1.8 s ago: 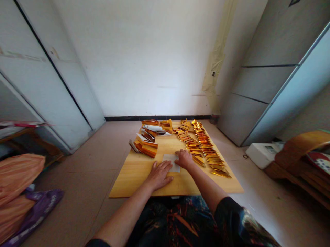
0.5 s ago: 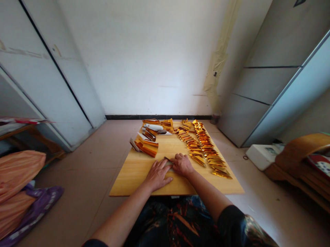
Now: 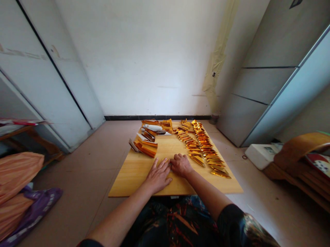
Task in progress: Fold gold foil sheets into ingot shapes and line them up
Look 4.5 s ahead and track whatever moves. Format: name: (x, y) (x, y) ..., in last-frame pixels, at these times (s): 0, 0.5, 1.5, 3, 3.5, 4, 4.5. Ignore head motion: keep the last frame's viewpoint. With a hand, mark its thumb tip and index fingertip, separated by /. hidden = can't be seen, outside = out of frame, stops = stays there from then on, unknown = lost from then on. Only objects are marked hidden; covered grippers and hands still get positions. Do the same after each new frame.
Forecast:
left hand: (172, 179)/(173, 166) (171, 180)/(171, 167) (171, 182)/(170, 163) (167, 171)/(170, 165) (166, 168)/(169, 165) (164, 168)/(166, 167) (163, 169)/(166, 167)
right hand: (172, 165)/(171, 163) (172, 165)/(171, 163) (173, 166)/(172, 166) (176, 169)/(176, 168) stops

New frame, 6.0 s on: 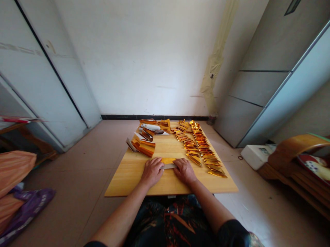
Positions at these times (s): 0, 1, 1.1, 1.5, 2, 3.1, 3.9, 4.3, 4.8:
left hand: (161, 169)/(164, 166) (165, 170)/(169, 169) (165, 170)/(169, 168) (164, 173)/(169, 169) (164, 173)/(169, 170) (164, 174)/(170, 171) (167, 170)/(170, 170) (166, 165)/(166, 165) (166, 166)/(168, 166)
right hand: (176, 168)/(172, 164) (176, 167)/(175, 168) (175, 167)/(174, 169) (174, 165)/(175, 167) (173, 165)/(175, 165) (176, 164)/(174, 164) (177, 164)/(174, 164) (173, 169)/(170, 170) (171, 169)/(169, 170)

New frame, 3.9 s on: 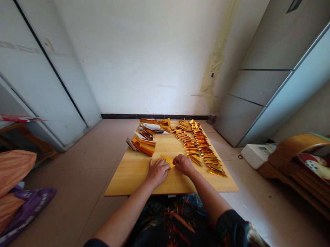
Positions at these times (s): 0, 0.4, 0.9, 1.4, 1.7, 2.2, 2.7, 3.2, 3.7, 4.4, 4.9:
right hand: (177, 163)/(174, 164) (173, 168)/(170, 169) (171, 168)/(169, 169) (171, 168)/(171, 169) (170, 171)/(170, 170) (170, 166)/(170, 169) (170, 169)/(170, 169) (170, 168)/(170, 168) (170, 167)/(169, 168) (171, 163)/(171, 165) (170, 163)/(171, 163)

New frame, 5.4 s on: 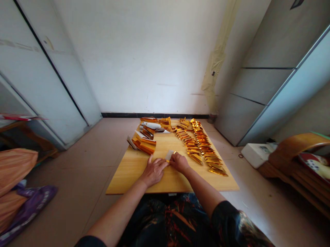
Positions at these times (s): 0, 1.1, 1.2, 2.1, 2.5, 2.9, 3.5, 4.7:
left hand: (161, 170)/(169, 165) (167, 169)/(169, 168) (168, 168)/(169, 168) (164, 163)/(165, 164) (163, 164)/(164, 167) (166, 164)/(165, 166) (165, 165)/(165, 165) (165, 168)/(168, 167)
right hand: (171, 161)/(172, 162) (173, 163)/(172, 161) (175, 161)/(172, 161) (172, 169)/(170, 170) (171, 168)/(172, 170) (172, 165)/(173, 167) (175, 163)/(175, 165) (172, 162)/(175, 161)

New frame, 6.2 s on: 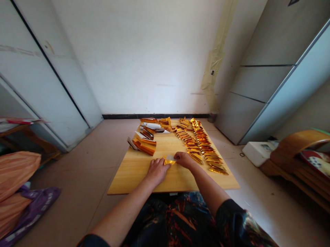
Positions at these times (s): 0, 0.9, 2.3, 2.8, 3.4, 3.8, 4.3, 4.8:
left hand: (166, 168)/(171, 165) (167, 168)/(171, 165) (166, 162)/(167, 162) (166, 162)/(167, 164) (163, 171)/(170, 169) (161, 171)/(169, 170) stops
right hand: (179, 161)/(174, 159) (173, 161)/(170, 160) (173, 163)/(173, 165) (175, 172)/(172, 169) (174, 168)/(172, 168) (171, 168)/(169, 170) (170, 167)/(169, 168) (171, 165)/(169, 165)

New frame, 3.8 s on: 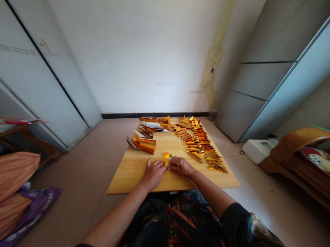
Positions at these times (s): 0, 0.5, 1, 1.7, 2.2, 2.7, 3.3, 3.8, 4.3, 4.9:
left hand: (161, 170)/(169, 169) (161, 171)/(168, 168) (162, 170)/(168, 170) (161, 172)/(168, 168) (161, 171)/(169, 168) (162, 172)/(169, 168) (165, 171)/(171, 169) (167, 173)/(171, 169) (154, 159)/(160, 155) (164, 158)/(163, 162)
right hand: (171, 167)/(169, 169) (170, 166)/(169, 167) (171, 164)/(169, 164) (171, 165)/(170, 163) (171, 163)/(170, 163) (172, 164)/(171, 164) (174, 162)/(172, 163) (173, 167)/(170, 167) stops

